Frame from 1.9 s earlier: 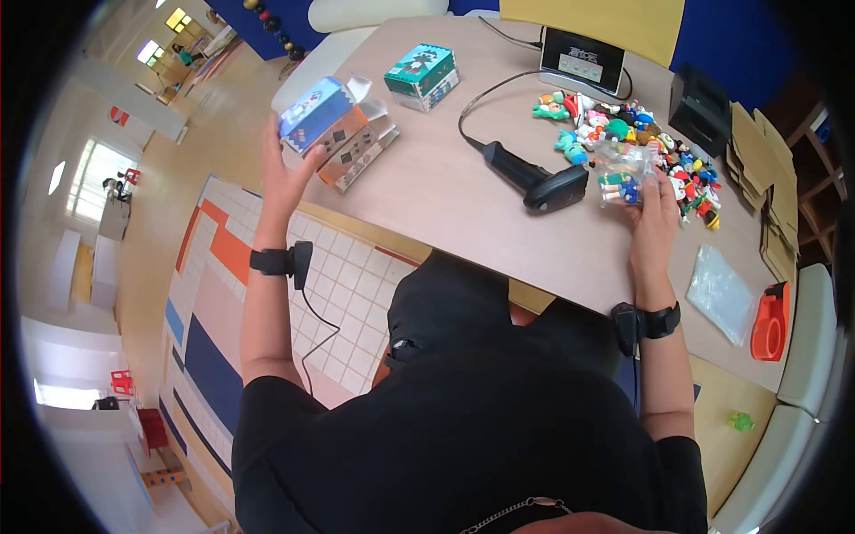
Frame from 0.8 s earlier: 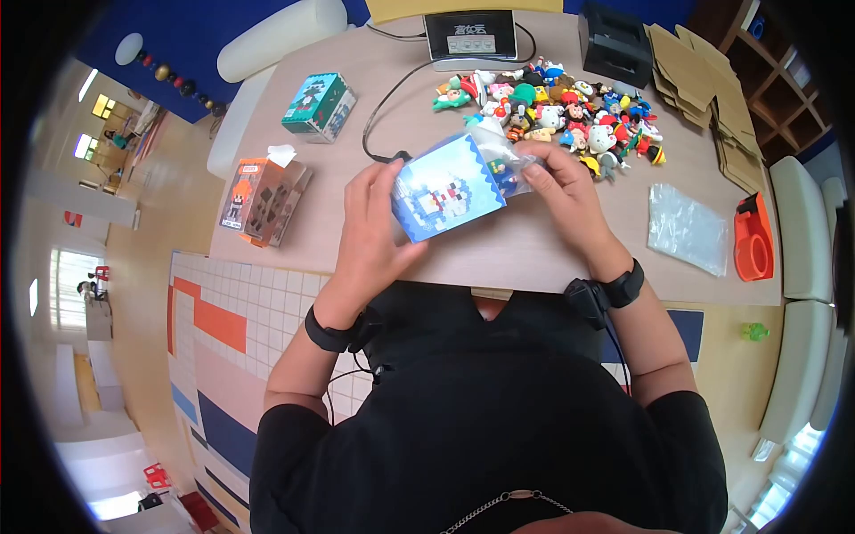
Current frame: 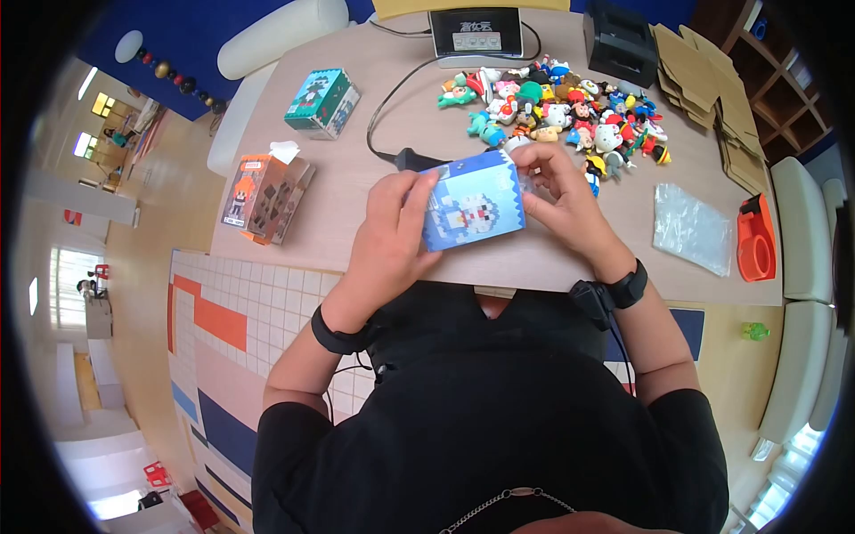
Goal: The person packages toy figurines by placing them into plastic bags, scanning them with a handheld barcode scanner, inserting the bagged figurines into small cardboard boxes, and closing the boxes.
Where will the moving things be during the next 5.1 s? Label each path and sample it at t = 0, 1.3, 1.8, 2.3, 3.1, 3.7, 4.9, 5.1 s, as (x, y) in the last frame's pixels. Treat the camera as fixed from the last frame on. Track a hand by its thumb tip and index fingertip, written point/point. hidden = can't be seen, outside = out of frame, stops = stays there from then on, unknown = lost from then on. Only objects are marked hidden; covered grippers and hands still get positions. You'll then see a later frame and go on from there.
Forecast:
blue cardboard toy box: (472, 200) (468, 169) (298, 81) (315, 86) stops
clear plastic zip bag: hidden hidden hidden hidden (686, 227) (682, 225) (433, 231) (417, 219)
left hand: (430, 244)/(436, 174) (458, 220)/(422, 145) (314, 99)/(265, 88) (315, 102)/(284, 89) (478, 240)/(484, 225) (481, 247)/(486, 236) (448, 254)/(421, 161) (438, 251)/(404, 152)
right hand: (518, 193)/(508, 180) (519, 200)/(506, 138) (534, 170)/(535, 119) (533, 168)/(531, 128) (667, 221)/(686, 230) (684, 223)/(685, 231) (483, 97)/(489, 77) (474, 100)/(469, 69)

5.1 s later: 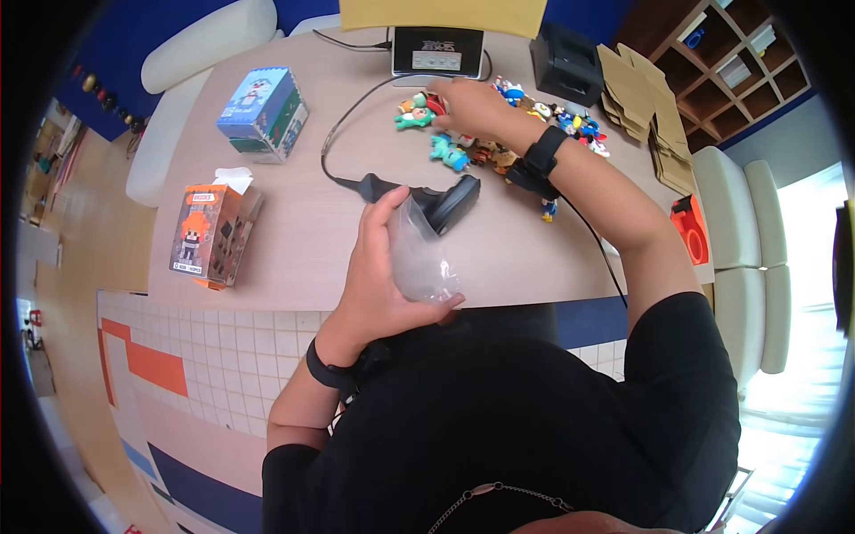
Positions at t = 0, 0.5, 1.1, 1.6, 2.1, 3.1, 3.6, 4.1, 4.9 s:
clear plastic zip bag: (421, 256) (398, 214) (394, 212) (415, 227) (399, 290) (404, 321) (442, 302) (502, 264) (527, 272)
red and white toy figurine: (436, 104) (422, 140) (388, 200) (419, 220) (399, 292) (404, 341) (437, 326) (483, 272) (534, 272)
left hand: (441, 286)/(405, 187) (416, 232)/(376, 174) (435, 208)/(362, 152) (379, 205)/(408, 174) (353, 242)/(376, 214) (395, 289)/(392, 281) (429, 268)/(424, 257) (486, 268)/(480, 208) (478, 263)/(477, 259)
right hand: (437, 123)/(433, 90) (420, 152)/(429, 115) (394, 261)/(383, 200) (458, 239)/(456, 229) (469, 291)/(476, 281) (432, 304)/(433, 286) (472, 279)/(478, 270) (545, 246)/(555, 241) (556, 260)/(563, 247)

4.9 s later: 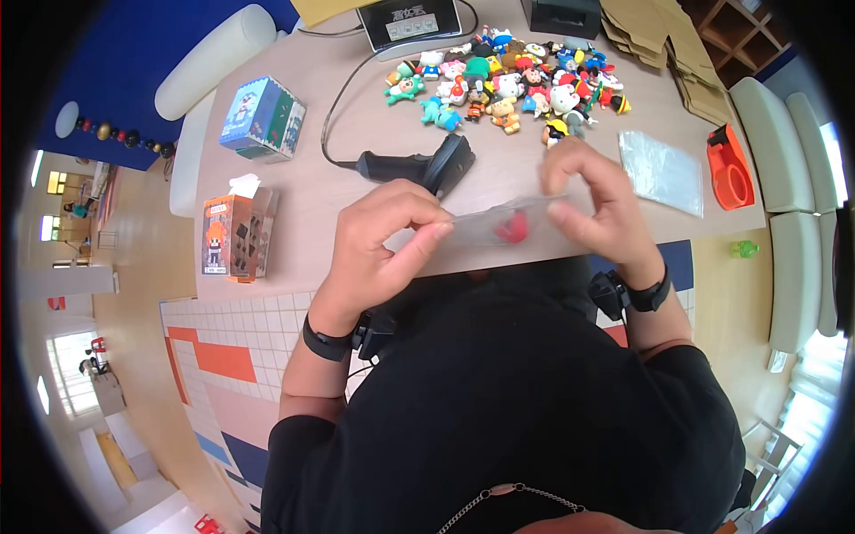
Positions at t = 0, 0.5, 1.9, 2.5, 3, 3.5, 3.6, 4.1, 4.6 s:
orange cardboard toy box: (227, 235) (227, 235) (229, 221) (390, 188) (418, 190) (413, 186) (427, 185) (419, 179) (426, 171)
clear plastic zip bag: (501, 230) (543, 149) (548, 132) (488, 155) (469, 167) (443, 148) hidden hidden hidden
red and white toy figurine: (512, 228) (538, 184) (535, 120) (464, 138) (441, 157) hidden hidden hidden hidden
black handheld barcode scanner: (425, 168) (426, 171) (430, 218) stops
left hand: (443, 227)/(440, 222) (409, 198)/(412, 152) (238, 231)/(195, 213) (391, 232)/(340, 148) (416, 235)/(374, 150) (416, 227)/(369, 148) (418, 229)/(382, 149) (433, 218)/(373, 145) (439, 214)/(375, 137)
right hand: (539, 211)/(545, 196) (558, 148)/(538, 138) (553, 133)/(553, 114) (483, 165)/(487, 119) (458, 193)/(457, 156) (445, 242)/(438, 185) (436, 257)/(431, 199) (457, 193)/(440, 139) (461, 239)/(462, 115)

